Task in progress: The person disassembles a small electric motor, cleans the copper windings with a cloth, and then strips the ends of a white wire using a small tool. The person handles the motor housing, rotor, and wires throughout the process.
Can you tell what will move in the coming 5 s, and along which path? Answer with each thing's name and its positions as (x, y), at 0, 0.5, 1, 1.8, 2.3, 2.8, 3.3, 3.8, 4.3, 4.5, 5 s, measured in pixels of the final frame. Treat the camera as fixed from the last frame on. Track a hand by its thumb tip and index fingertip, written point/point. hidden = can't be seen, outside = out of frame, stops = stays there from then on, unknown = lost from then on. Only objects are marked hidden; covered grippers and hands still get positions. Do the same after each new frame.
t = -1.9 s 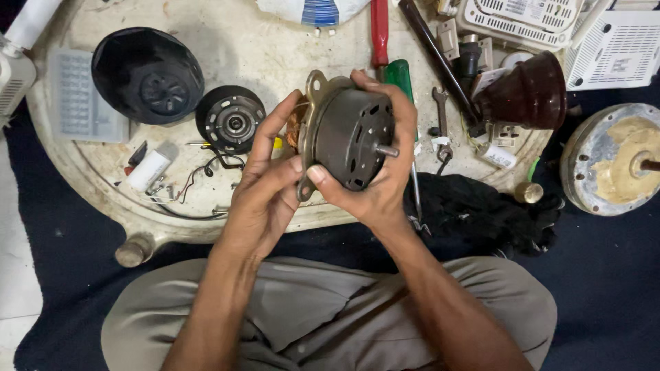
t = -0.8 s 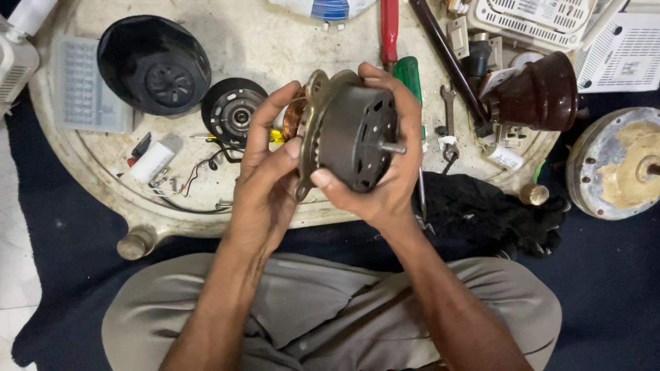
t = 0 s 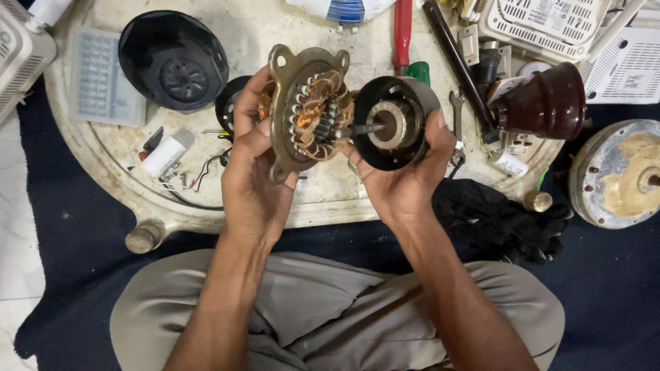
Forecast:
motor stator with copper windings: (307, 111) (299, 111) (296, 112) (289, 112) (292, 115) (297, 115) (301, 118) (298, 119) (301, 119) (302, 117) (308, 114)
black motor housing with rotor and shaft: (393, 123) (392, 121) (392, 114) (392, 113) (390, 113) (399, 123) (405, 129) (402, 127) (409, 121) (410, 117) (395, 116)
left hand: (264, 127)/(268, 70) (247, 128)/(270, 74) (240, 130)/(266, 80) (240, 126)/(258, 79) (246, 128)/(261, 83) (232, 116)/(269, 77) (259, 117)/(269, 80) (260, 119)/(264, 84) (259, 113)/(277, 79) (259, 112)/(272, 80) (315, 131)/(275, 79)
right hand: (445, 115)/(376, 89) (457, 113)/(369, 95) (453, 109)/(363, 94) (384, 118)/(395, 75) (386, 119)/(401, 63) (454, 123)/(397, 76) (450, 137)/(395, 81) (404, 150)/(404, 61) (433, 126)/(404, 60) (449, 117)/(402, 63) (416, 110)/(390, 82)

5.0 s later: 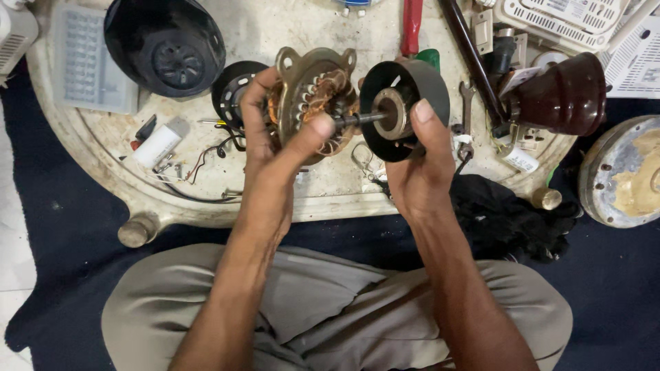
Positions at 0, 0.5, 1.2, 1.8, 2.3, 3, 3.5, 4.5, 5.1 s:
motor stator with copper windings: (312, 105) (302, 110) (292, 107) (294, 109) (297, 112) (302, 115) (303, 114) (288, 106) (290, 105)
black motor housing with rotor and shaft: (402, 109) (414, 106) (392, 114) (394, 110) (393, 110) (389, 112) (390, 109) (378, 101) (369, 93)
left hand: (320, 123)/(278, 68) (261, 99)/(268, 73) (254, 99)/(253, 69) (258, 101)/(256, 73) (267, 97)/(264, 74) (277, 104)/(270, 77) (279, 104)/(270, 77) (260, 101)/(248, 73) (267, 99)/(250, 70)
right hand: (425, 103)/(398, 74) (438, 98)/(400, 73) (460, 98)/(366, 98) (427, 108)/(357, 95) (432, 105)/(357, 96) (429, 104)/(353, 101) (438, 96)/(355, 100) (412, 82)/(374, 83) (384, 94)/(386, 85)

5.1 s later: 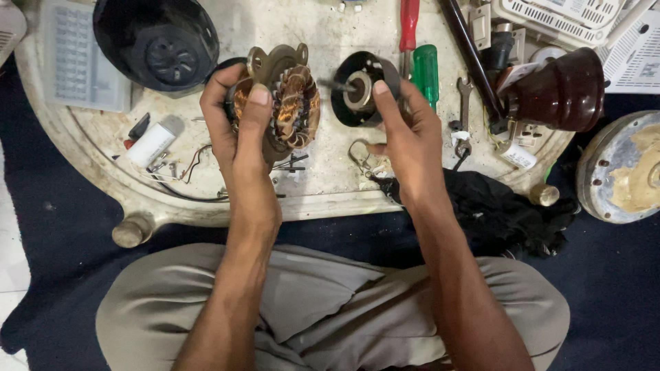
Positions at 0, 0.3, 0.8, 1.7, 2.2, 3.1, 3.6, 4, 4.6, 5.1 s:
motor stator with copper windings: (283, 104) (277, 103) (307, 112) (348, 120) (363, 118) (369, 135) (361, 137) (358, 146) (327, 120) (334, 153)
black motor housing with rotor and shaft: (364, 90) (371, 78) (390, 64) stops
left hand: (258, 99)/(241, 69) (235, 99)/(234, 71) (250, 105)/(265, 72) (293, 111)/(324, 76) (291, 107)/(299, 61) (376, 197)/(338, 67) (380, 210)/(340, 72) (374, 224)/(345, 77) (258, 125)/(298, 96) (278, 136)/(312, 115)
right hand: (379, 91)/(382, 81) (369, 87)/(404, 54) (302, 175)/(358, 56) (342, 158)/(367, 57) (396, 132)/(365, 88) (437, 136)/(365, 82) (408, 141)/(360, 101) (395, 144)/(351, 112) (393, 145)/(376, 121) (457, 189)/(460, 168)

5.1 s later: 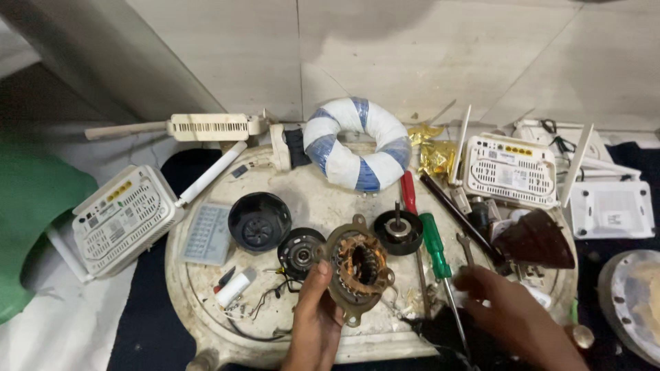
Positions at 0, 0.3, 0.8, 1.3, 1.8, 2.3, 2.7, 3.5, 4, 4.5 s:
motor stator with copper windings: (357, 269) (361, 258) (365, 230) (341, 247) (344, 253) (359, 252) (355, 250) (345, 250) (339, 250) (330, 244)
black cloth: (485, 345) (485, 345) (485, 345) (492, 312) (518, 310) (489, 289) (450, 295) (448, 295) (449, 287) (436, 293)
left hand: (323, 258)/(342, 249) (326, 261)/(346, 243) (332, 231)/(353, 216) (307, 241)/(330, 229) (310, 254)/(328, 239) (336, 244)/(353, 235) (332, 240)/(349, 235) (312, 245)/(337, 229) (300, 244)/(329, 227) (295, 245)/(322, 226)
right hand: (458, 299)/(458, 284) (489, 300)/(489, 286) (464, 255)/(470, 243) (421, 252)/(422, 248) (440, 226)/(429, 221) (396, 266)/(399, 226) (411, 253)/(412, 237) (393, 248)/(383, 219) (390, 254)/(385, 231) (368, 270)/(365, 250)

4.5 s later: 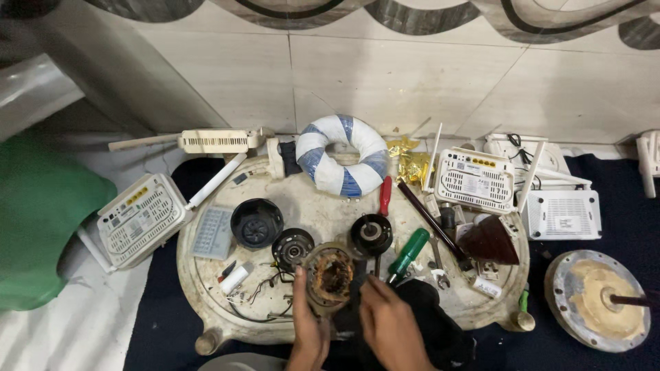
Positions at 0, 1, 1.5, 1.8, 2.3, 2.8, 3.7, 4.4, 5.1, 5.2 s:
motor stator with copper windings: (330, 276) (350, 269) (355, 275) (351, 282) (360, 290) (364, 296) (361, 310) (365, 310) (328, 301) (329, 296)
black cloth: (412, 319) (399, 322) (405, 326) (404, 329) (380, 324) (385, 326) (391, 329) (396, 324) (374, 333) (375, 329)
left hand: (297, 273)/(324, 259) (324, 269)/(329, 245) (328, 274)/(339, 258) (330, 276)/(338, 260) (345, 284)/(348, 266) (351, 289)/(354, 273) (346, 294)/(355, 285) (349, 291)/(360, 284) (293, 285)/(314, 269) (296, 284)/(318, 267)
right hand: (363, 303)/(361, 284) (347, 307)/(352, 287) (351, 299)/(366, 281) (357, 295)/(366, 279) (378, 287)/(384, 272) (383, 282)/(384, 272) (389, 284)/(388, 270) (389, 280)/(393, 273) (380, 305)/(378, 288) (374, 297)/(375, 281)

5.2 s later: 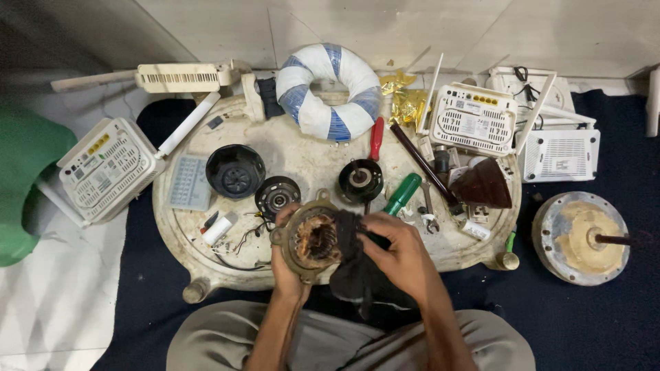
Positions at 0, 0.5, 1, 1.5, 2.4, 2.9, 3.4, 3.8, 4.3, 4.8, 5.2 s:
motor stator with copper windings: (312, 238) (304, 230) (307, 231) (304, 226) (315, 223) (315, 225) (312, 225) (315, 225) (330, 223) (347, 232) (349, 224)
black cloth: (361, 270) (356, 270) (360, 285) (375, 278) (389, 274) (389, 273) (375, 263) (375, 260) (328, 276) (341, 284) (344, 277)
left hand: (277, 228)/(300, 208) (264, 228)/(301, 210) (270, 228)/(300, 210) (265, 226)/(299, 206) (286, 223)/(295, 206) (284, 226)/(292, 209) (279, 228)/(287, 210) (277, 230)/(292, 212) (303, 226)/(311, 210) (312, 232)/(325, 219) (296, 229)/(306, 217)
right hand: (361, 239)/(362, 222) (351, 251)/(349, 231) (348, 258)/(346, 242) (330, 263)/(331, 248) (314, 267)/(310, 245) (315, 263)/(314, 241) (316, 276)/(309, 251) (319, 279)/(313, 253) (328, 262)/(336, 212) (335, 245)/(344, 218) (349, 227)/(360, 212)

